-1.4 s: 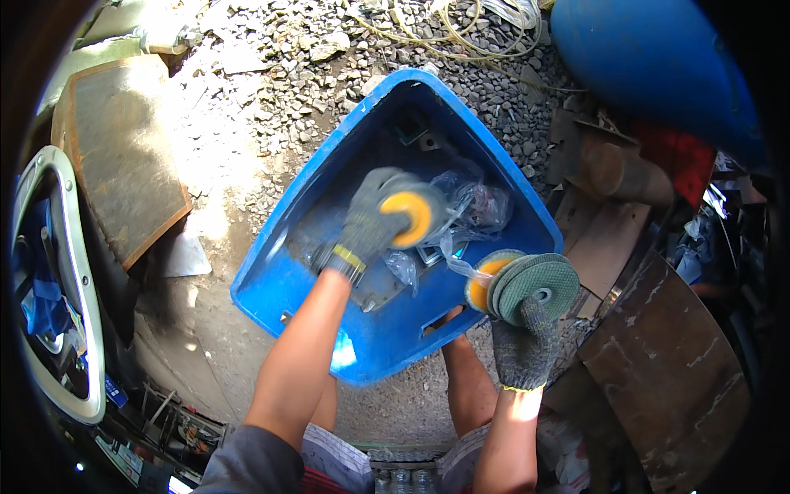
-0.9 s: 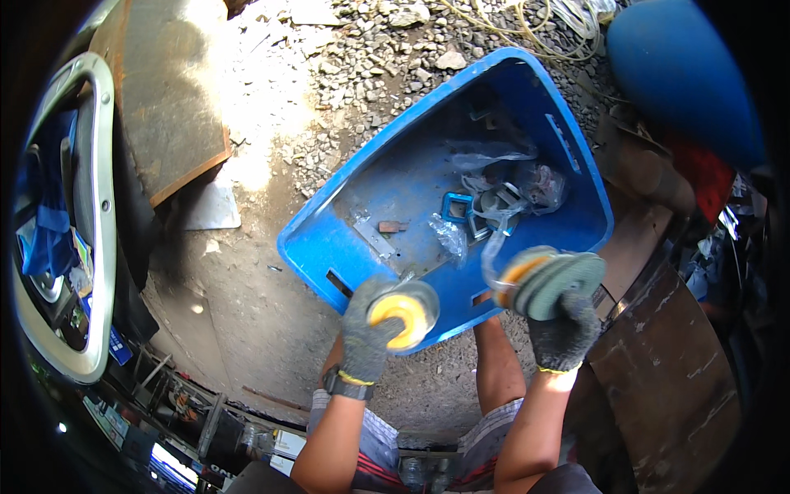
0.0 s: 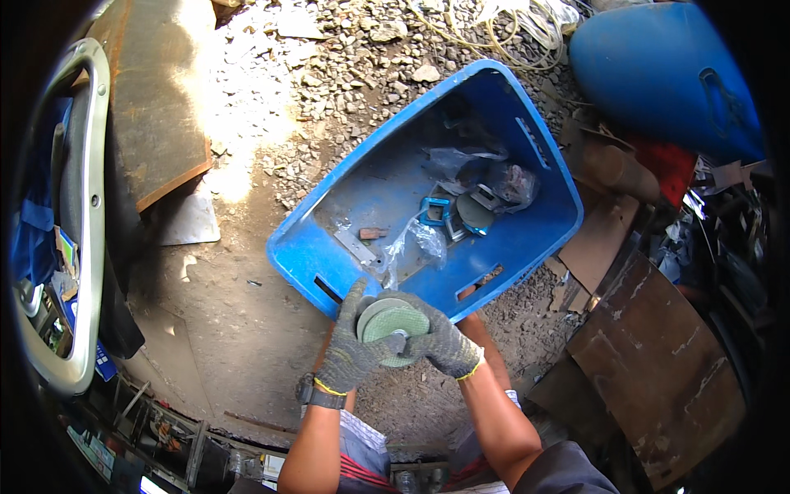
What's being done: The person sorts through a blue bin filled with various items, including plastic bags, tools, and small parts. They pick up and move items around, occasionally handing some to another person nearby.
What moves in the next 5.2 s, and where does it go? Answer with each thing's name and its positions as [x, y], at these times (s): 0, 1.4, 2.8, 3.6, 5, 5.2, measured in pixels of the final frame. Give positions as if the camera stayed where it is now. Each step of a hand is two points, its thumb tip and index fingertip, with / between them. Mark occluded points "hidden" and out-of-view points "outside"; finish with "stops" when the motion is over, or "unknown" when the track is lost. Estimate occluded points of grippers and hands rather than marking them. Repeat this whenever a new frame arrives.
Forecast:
stack of green grinding discs: [393, 331] [262, 301] [280, 312] [393, 404] hidden hidden
yellow-backed polishing discs: [393, 305] [287, 279] [312, 290] hidden hidden hidden
dark grinding disc with red label: [474, 214] hidden hidden [510, 460] hidden hidden
long clear plastic strip: [397, 251] [323, 210] [354, 218] [482, 256] hidden hidden
plastic bag of small parts: [515, 186] [390, 199] [372, 186] stops
left hand: [402, 340]/[371, 288] [250, 302]/[255, 279] [282, 302]/[274, 286] [407, 417]/[368, 351] unknown
right hand: [404, 342]/[388, 298] [385, 213]/[400, 183] [424, 193]/[440, 174] [547, 438]/[535, 400] unknown

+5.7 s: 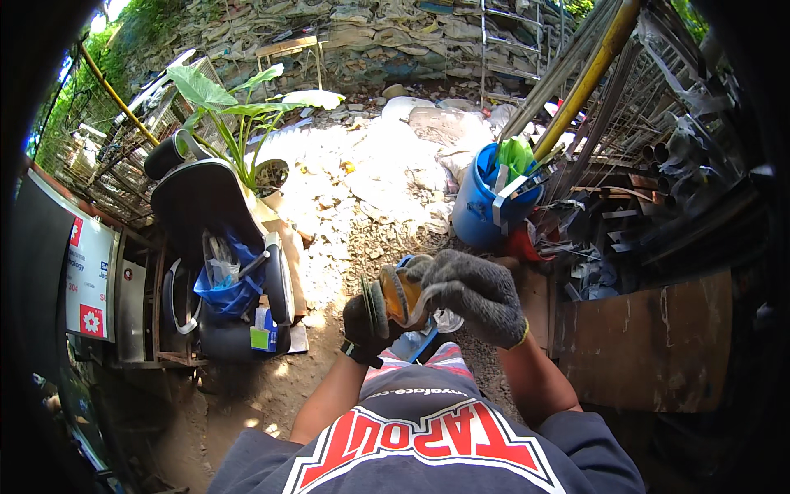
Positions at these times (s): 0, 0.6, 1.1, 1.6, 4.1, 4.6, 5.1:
stack of green grinding discs: [383, 304] [358, 285] [361, 325] [424, 334] outside outside outside
yellow-backed polishing discs: [401, 294] [385, 274] [384, 310] [453, 325] outside outside outside
long clear plastic strip: [442, 320] [553, 311] [678, 169] [716, 175] hidden outside hidden
left hand: [408, 306]/[397, 282] [398, 287]/[377, 261] [394, 323]/[375, 295] [455, 318]/[444, 306] outside outside outside
right hand: [444, 298]/[433, 298] [557, 254]/[561, 252] unknown

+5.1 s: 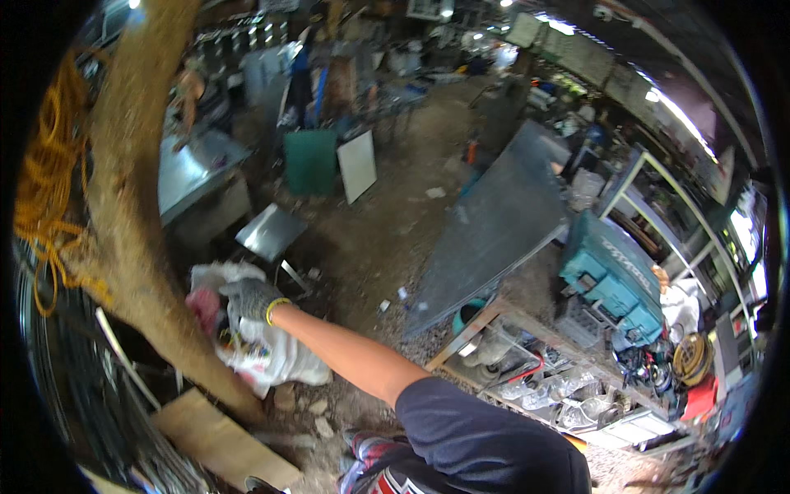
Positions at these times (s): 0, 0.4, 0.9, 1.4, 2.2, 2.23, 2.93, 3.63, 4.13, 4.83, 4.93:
stack of green grinding discs: outside [304, 374] [396, 203] [412, 148] [430, 96] [430, 95] [460, 100] [479, 98] [496, 112] [517, 151] [520, 156]
yellow-backed polishing discs: [294, 480] [303, 380] [394, 224] [416, 160] [427, 108] [427, 107] [457, 101] [476, 100] [478, 106] [484, 114] [484, 115]
left hand: [260, 489]/[243, 489] [297, 386]/[280, 367] [365, 229]/[376, 233] [407, 160]/[407, 162] [418, 104]/[420, 109] [420, 102]/[421, 107] [455, 99]/[455, 100] [473, 97]/[474, 99] [478, 103]/[478, 105] [484, 111]/[484, 113] [484, 112]/[484, 115]
right hand: [232, 300]/[226, 287] [285, 282]/[277, 261] [388, 227]/[396, 205] [412, 161]/[421, 151] [424, 109]/[429, 109] [425, 107]/[429, 107] [462, 102]/[462, 103] [481, 100]/[481, 102] [497, 112]/[501, 116] [519, 152]/[523, 155] [521, 156]/[525, 160]

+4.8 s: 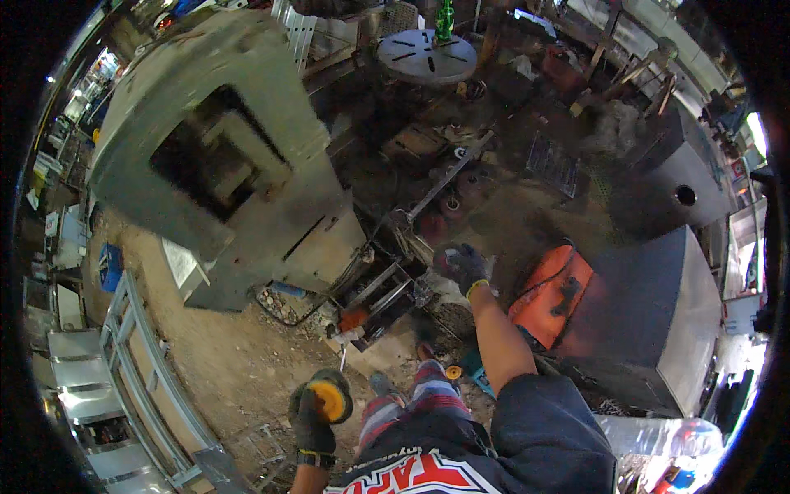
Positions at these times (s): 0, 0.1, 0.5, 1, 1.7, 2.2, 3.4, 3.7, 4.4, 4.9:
stack of green grinding discs: [449, 261] [450, 245] [438, 229] [443, 232] [433, 211] [433, 211] hidden hidden hidden hidden
yellow-backed polishing discs: [327, 399] [330, 396] [346, 401] [348, 392] [396, 300] [432, 239] [433, 228] [429, 229] [435, 222] [435, 223]
left hand: [306, 393]/[308, 387] [309, 389]/[311, 384] [323, 396]/[326, 393] [326, 385]/[330, 383] [384, 293]/[379, 286] [389, 276]/[385, 266] [432, 234]/[434, 235] [427, 237]/[430, 243] [392, 311]/[392, 311] [358, 371]/[357, 367]
right hand: [452, 255]/[455, 238] [447, 238]/[452, 225] [427, 223]/[432, 216] [436, 223]/[436, 222] [395, 308]/[386, 286] [433, 241]/[438, 226] [434, 229]/[440, 219] [432, 226]/[436, 218] [437, 224]/[439, 216] [434, 241]/[441, 225]

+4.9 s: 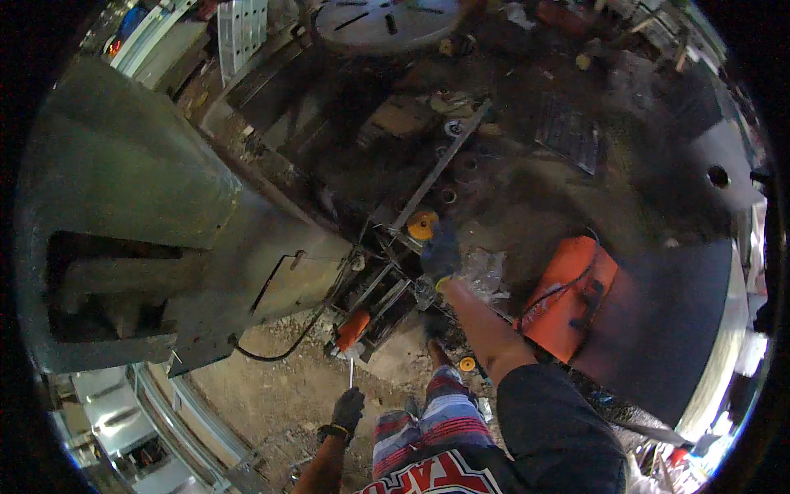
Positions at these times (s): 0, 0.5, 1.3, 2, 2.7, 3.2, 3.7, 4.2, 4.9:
left hand: [360, 397]/[360, 390] [367, 417]/[367, 419] unknown
right hand: [426, 244]/[432, 223] [481, 422]/[489, 413] outside outside outside [642, 488]/[640, 487] [640, 471]/[641, 470] [687, 439]/[686, 438] [701, 436]/[699, 436]

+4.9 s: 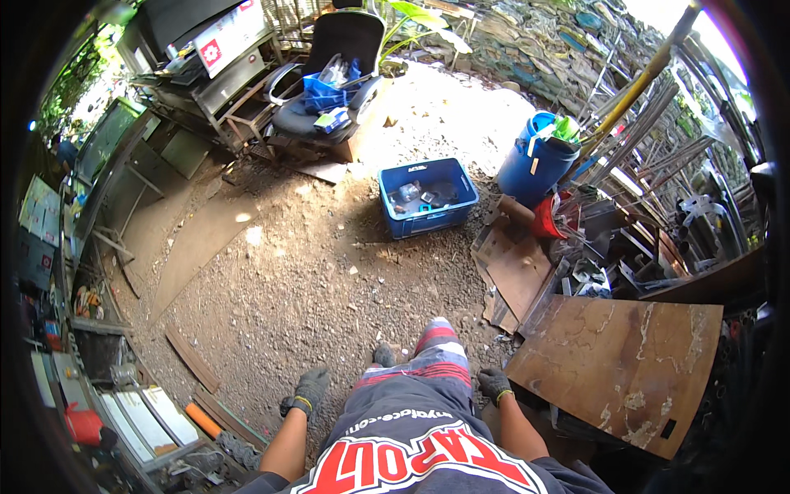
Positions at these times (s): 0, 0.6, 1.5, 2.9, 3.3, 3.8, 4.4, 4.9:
bunch of square metal covers with blue film: [431, 203] [431, 203] [423, 215] [415, 217] [419, 188] [400, 198] [387, 202] [389, 195]
left hand: [328, 375]/[326, 370] [349, 263]/[350, 263] [419, 212]/[424, 204] [417, 223]/[412, 216] [421, 191]/[418, 194] [403, 201]/[393, 203] [374, 205]/[377, 204] [388, 198]/[380, 198]
right hand: [478, 377]/[476, 376] [457, 225]/[456, 229] [425, 222]/[429, 217] [415, 202]/[415, 198] [420, 186]/[420, 189] [420, 193]/[416, 202] [393, 208]/[406, 189] [438, 185]/[442, 187]

